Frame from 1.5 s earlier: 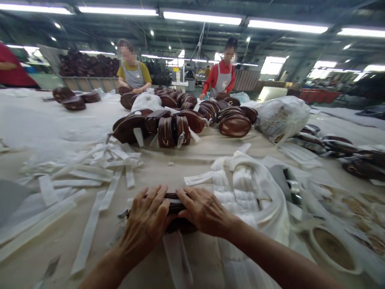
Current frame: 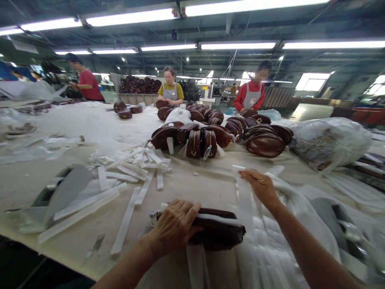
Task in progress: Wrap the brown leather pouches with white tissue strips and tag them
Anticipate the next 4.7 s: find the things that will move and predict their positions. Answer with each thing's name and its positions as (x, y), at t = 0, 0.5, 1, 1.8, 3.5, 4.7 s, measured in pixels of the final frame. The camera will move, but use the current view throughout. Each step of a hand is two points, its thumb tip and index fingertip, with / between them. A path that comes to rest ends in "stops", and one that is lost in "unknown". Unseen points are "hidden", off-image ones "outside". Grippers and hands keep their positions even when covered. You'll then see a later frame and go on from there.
brown leather pouch: (205, 228) (205, 226) (207, 223) (202, 226) (203, 225) (203, 206)
thin white tissue strip: (241, 170) (229, 173) (240, 172) (260, 169) (202, 201) (210, 167)
wide white foam wrap: (197, 265) (197, 265) (197, 265) (197, 265) (197, 265) (205, 243)
left hand: (203, 224)/(202, 206) (203, 223)/(201, 206) (201, 222)/(202, 206) (201, 223)/(200, 208) (199, 228)/(194, 190) (190, 184)/(189, 177)
right hand: (237, 176)/(236, 178) (241, 186)/(247, 188) (256, 209)/(257, 218) (250, 173)/(250, 177) (202, 200)/(202, 208) (206, 224)/(198, 224)

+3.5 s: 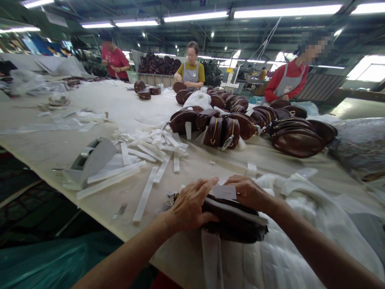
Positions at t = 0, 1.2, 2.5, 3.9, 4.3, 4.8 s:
brown leather pouch: (226, 217) (226, 198) (213, 205) stops
thin white tissue strip: (224, 192) (241, 158) hidden (212, 170) (212, 187) (210, 183)
wide white foam wrap: (211, 257) (224, 235) (219, 211) (214, 213) (214, 220) (214, 214)
left hand: (220, 218)/(218, 180) (220, 173)/(216, 165) (216, 187)/(211, 186) (207, 169)/(210, 171) (214, 203)/(212, 207) (213, 201)/(216, 188)
right hand: (225, 191)/(223, 199) (226, 215)/(216, 213) (226, 218)/(216, 213) (226, 227)/(210, 219) stops

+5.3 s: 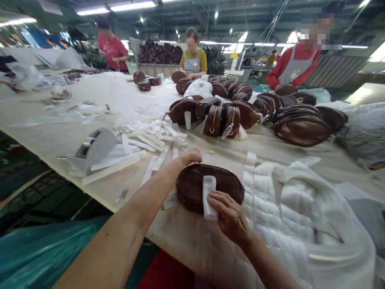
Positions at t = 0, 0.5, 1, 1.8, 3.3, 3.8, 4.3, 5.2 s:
thin white tissue strip: (208, 158) (210, 149) (214, 174) (211, 177) hidden hidden (213, 178) (209, 177)
wide white foam wrap: (209, 197) (210, 197) (210, 209) (210, 201) hidden hidden (209, 203) (209, 201)
left hand: (207, 159)/(204, 157) (214, 152)/(209, 152) (215, 189)/(212, 192) (202, 210)/(212, 202) unknown

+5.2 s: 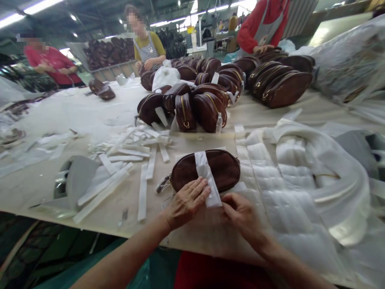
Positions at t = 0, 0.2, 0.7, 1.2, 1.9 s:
wide white foam wrap: (211, 190) (207, 186) (204, 175) stops
long white tissue strip: (221, 210) (191, 205) (204, 197) (204, 198) (208, 197)
left hand: (200, 198)/(209, 190) (201, 198)/(209, 190) (202, 199)/(208, 193) (201, 198)/(209, 192) (214, 196)/(212, 188)
right hand: (219, 201)/(220, 203) (219, 196)/(211, 191) (214, 201)/(205, 187) (214, 194)/(208, 198) (222, 201)/(211, 200)

